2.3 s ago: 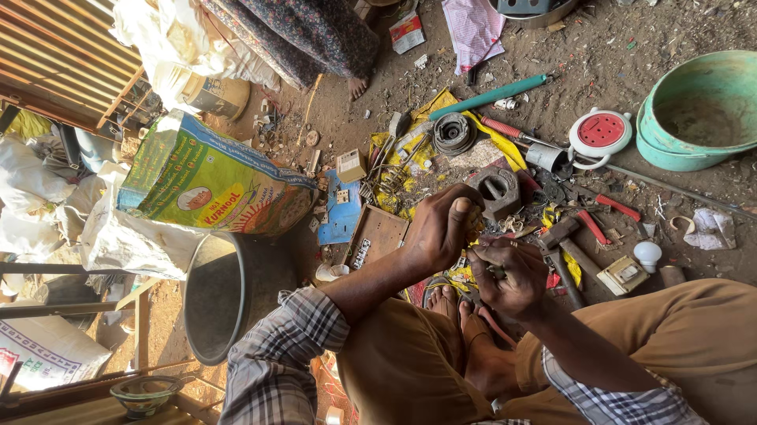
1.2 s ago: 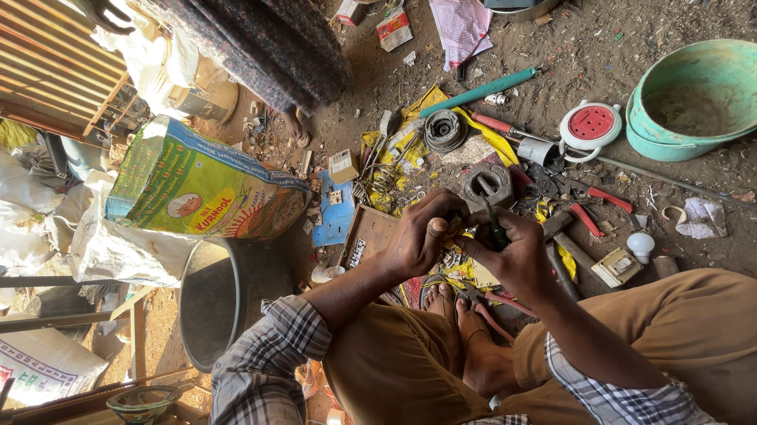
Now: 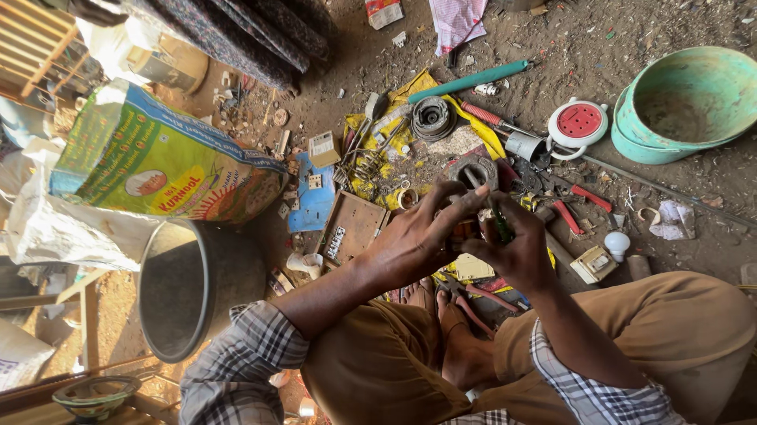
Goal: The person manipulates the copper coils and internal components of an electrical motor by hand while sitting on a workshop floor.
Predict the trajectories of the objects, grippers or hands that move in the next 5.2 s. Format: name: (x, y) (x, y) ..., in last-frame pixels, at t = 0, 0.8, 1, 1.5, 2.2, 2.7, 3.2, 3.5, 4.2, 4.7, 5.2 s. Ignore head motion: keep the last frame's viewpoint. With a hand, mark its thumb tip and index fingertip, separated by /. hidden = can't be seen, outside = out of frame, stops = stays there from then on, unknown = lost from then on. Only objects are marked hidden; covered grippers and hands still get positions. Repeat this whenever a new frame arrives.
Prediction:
small transformer with copper coil: (464, 233) (394, 282) (373, 272) (365, 288) (377, 291) (370, 290) (370, 299) (375, 299) (379, 299) (387, 314) (384, 311)
green-handled screwdriver: (499, 222) (443, 290) (423, 289) (410, 296) (413, 303) (403, 295) (425, 299) (428, 303) (427, 309) (416, 316) (407, 316)
left hand: (461, 250)/(481, 187) (363, 257)/(410, 246) (359, 250)/(370, 267) (349, 259)/(380, 271) (361, 266)/(392, 270) (350, 264)/(382, 265) (354, 270)/(390, 275) (361, 276)/(393, 278) (364, 276)/(390, 285) (383, 288)/(406, 302) (378, 284)/(400, 285)
right hand: (465, 246)/(473, 204) (407, 305)/(416, 270) (430, 298)/(412, 263) (421, 313)/(400, 289) (425, 322)/(400, 293) (416, 314)/(393, 277) (442, 315)/(406, 290) (442, 327)/(404, 294) (442, 340)/(412, 300) (445, 330)/(418, 311) (437, 356)/(410, 306)

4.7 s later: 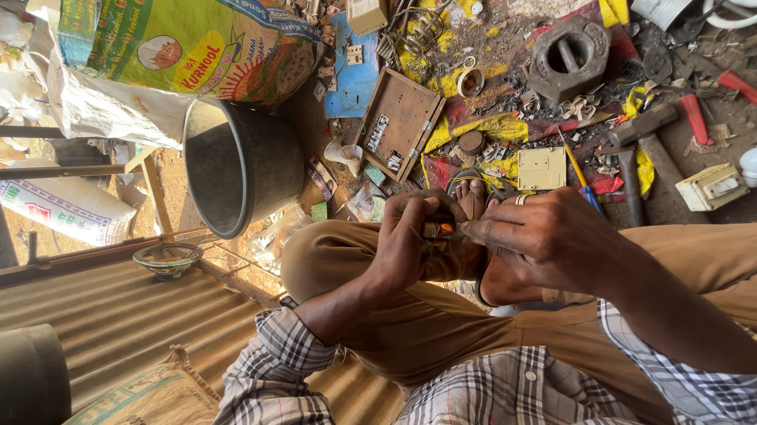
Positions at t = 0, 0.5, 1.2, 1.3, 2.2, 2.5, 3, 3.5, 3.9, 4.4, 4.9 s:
small transformer with copper coil: (436, 231) (432, 228) (429, 227) (429, 229) (432, 215) (428, 215) (438, 211) (427, 213) (422, 212) (434, 223) (426, 212)
green-handled screwdriver: (471, 235) (461, 238) (457, 235) (455, 238) (470, 219) (468, 221) (468, 217) (460, 215) (463, 214) (469, 225) (462, 213)
left hand: (433, 200)/(460, 219) (427, 195)/(455, 198) (421, 199)/(448, 215) (426, 197)/(451, 220) (420, 178)/(452, 197) (416, 173)/(447, 194) (425, 177)/(457, 196) (415, 176)/(449, 191) (407, 172)/(445, 171) (432, 180)/(468, 192) (411, 175)/(451, 179)
right hand: (505, 253)/(474, 230) (492, 282)/(466, 229) (500, 265)/(470, 230) (501, 262)/(468, 236) (506, 259)/(484, 219) (511, 257)/(482, 216) (504, 247)/(487, 217) (492, 236)/(464, 210) (479, 223)/(465, 209) (498, 255)/(487, 231) (475, 222)/(468, 213)

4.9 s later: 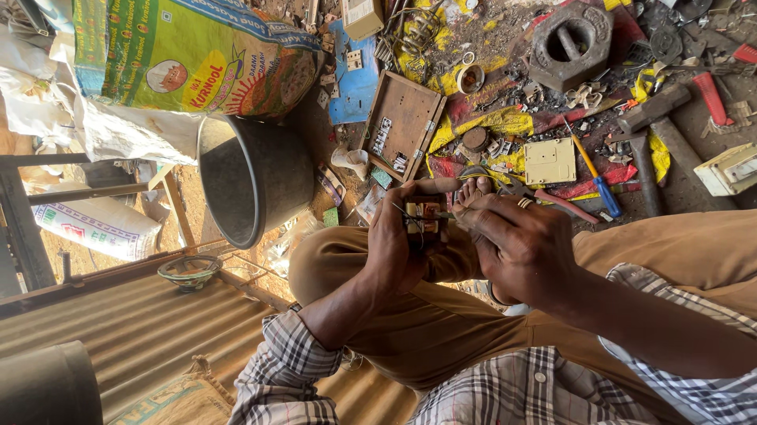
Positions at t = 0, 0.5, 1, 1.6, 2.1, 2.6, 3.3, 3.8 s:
small transformer with copper coil: (425, 218) (421, 223) (432, 230) (427, 223) (436, 233) (427, 222) (434, 229) (428, 226)
green-handled screwdriver: (459, 218) (461, 221) (462, 226) (466, 227) (462, 230) (465, 222) (462, 231) (483, 228)
left hand: (407, 183)/(448, 184) (408, 187)/(449, 188) (420, 188)/(467, 195) (413, 188)/(458, 190) (427, 197)/(469, 201) (415, 190)/(460, 192) (415, 199)/(448, 200) (413, 193)/(454, 192)
right hand: (472, 227)/(464, 219) (483, 233)/(469, 225) (497, 242)/(472, 226) (467, 226)/(464, 219) (498, 247)/(475, 228) (466, 224)/(461, 218) (493, 243)/(467, 228) (466, 228)/(466, 219)

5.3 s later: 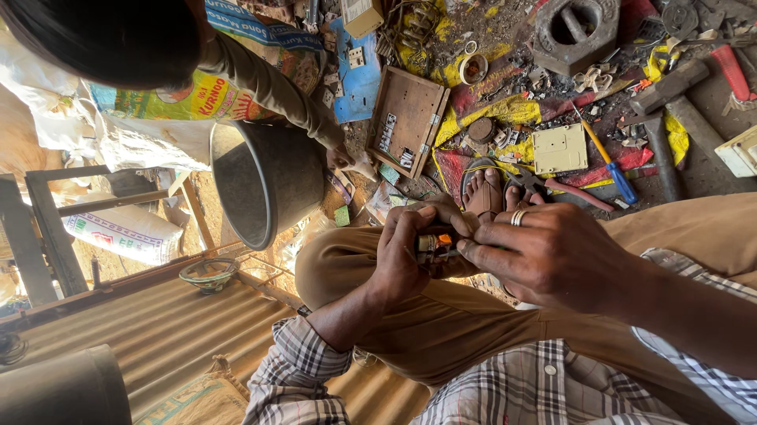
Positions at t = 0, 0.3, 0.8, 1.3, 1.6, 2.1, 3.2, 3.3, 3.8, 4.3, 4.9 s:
small transformer with copper coil: (434, 243) (429, 244) (429, 247) (429, 247) (431, 244) (441, 250) (478, 203) (477, 208) (426, 215) (459, 219) (453, 193)
green-handled screwdriver: (459, 251) (463, 248) (456, 254) (461, 252) (460, 249) (460, 258) (521, 204) (520, 204) (514, 217) (507, 220) (484, 264)
left hand: (425, 209)/(461, 229) (411, 209)/(459, 229) (413, 216)/(457, 238) (410, 210)/(456, 232) (410, 211)/(456, 225) (436, 211)/(466, 240) (479, 239)/(454, 170) (482, 251)/(455, 176) (394, 179)/(446, 187) (428, 218)/(477, 193) (417, 203)/(473, 167)
right hand: (506, 277)/(467, 250) (496, 272)/(471, 247) (487, 278)/(464, 251) (506, 280)/(475, 246) (495, 275)/(468, 245) (505, 283)/(481, 265) (495, 227)/(485, 173) (498, 234)/(486, 178) (493, 218)/(480, 198) (474, 222)/(477, 212) (480, 260)/(475, 243)

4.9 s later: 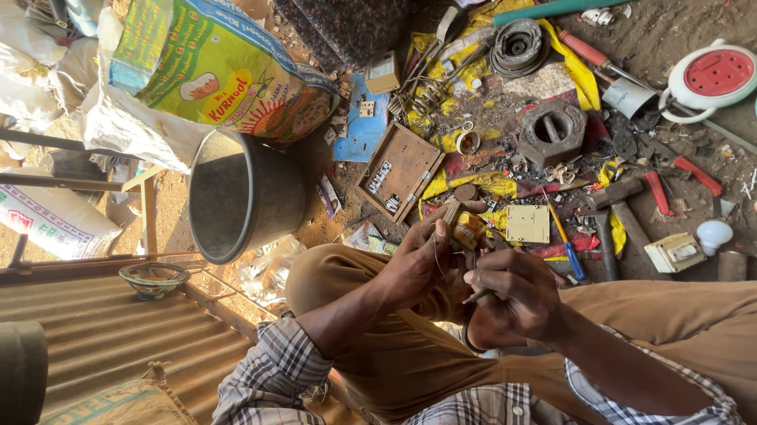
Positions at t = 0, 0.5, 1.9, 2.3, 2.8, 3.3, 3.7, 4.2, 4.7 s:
small transformer with copper coil: (465, 227) (425, 228) (430, 245) (428, 245) (431, 247) (426, 254) (437, 248) (427, 256) (436, 254)
green-handled screwdriver: (478, 295) (438, 307) (482, 259) (471, 264) (457, 260) (464, 261) (460, 265) (469, 267) (466, 270)
left hand: (436, 228)/(481, 210) (407, 191)/(451, 217) (418, 221)/(437, 235) (419, 222)/(429, 241) (419, 224)/(436, 237) (423, 232)/(434, 232) (426, 231)/(442, 238) stops
right hand: (474, 293)/(474, 275) (458, 315)/(434, 287) (470, 263)/(457, 245) (465, 266)/(458, 253) (481, 282)/(465, 262) (468, 266)/(459, 253) (480, 283)/(472, 264) (468, 271)/(464, 264) (474, 277)/(472, 268)

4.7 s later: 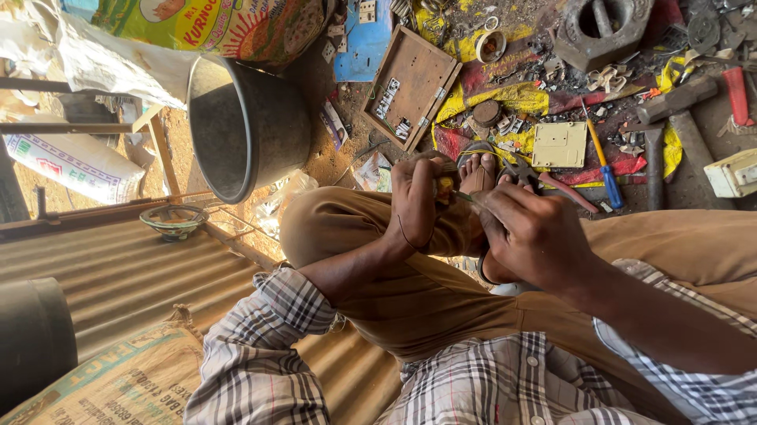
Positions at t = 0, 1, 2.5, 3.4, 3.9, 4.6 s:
small transformer with copper coil: (444, 187) (442, 189) (432, 175) (451, 193) (451, 190) (465, 185)
left hand: (431, 159)/(454, 172) (438, 160)/(454, 179) (444, 157)/(448, 165) (448, 161)/(464, 183) (450, 158)/(463, 172) (459, 159)/(470, 178)
right hand: (486, 212)/(484, 203) (483, 214)/(485, 202) (473, 212)/(472, 201) (470, 197)/(474, 196) stops

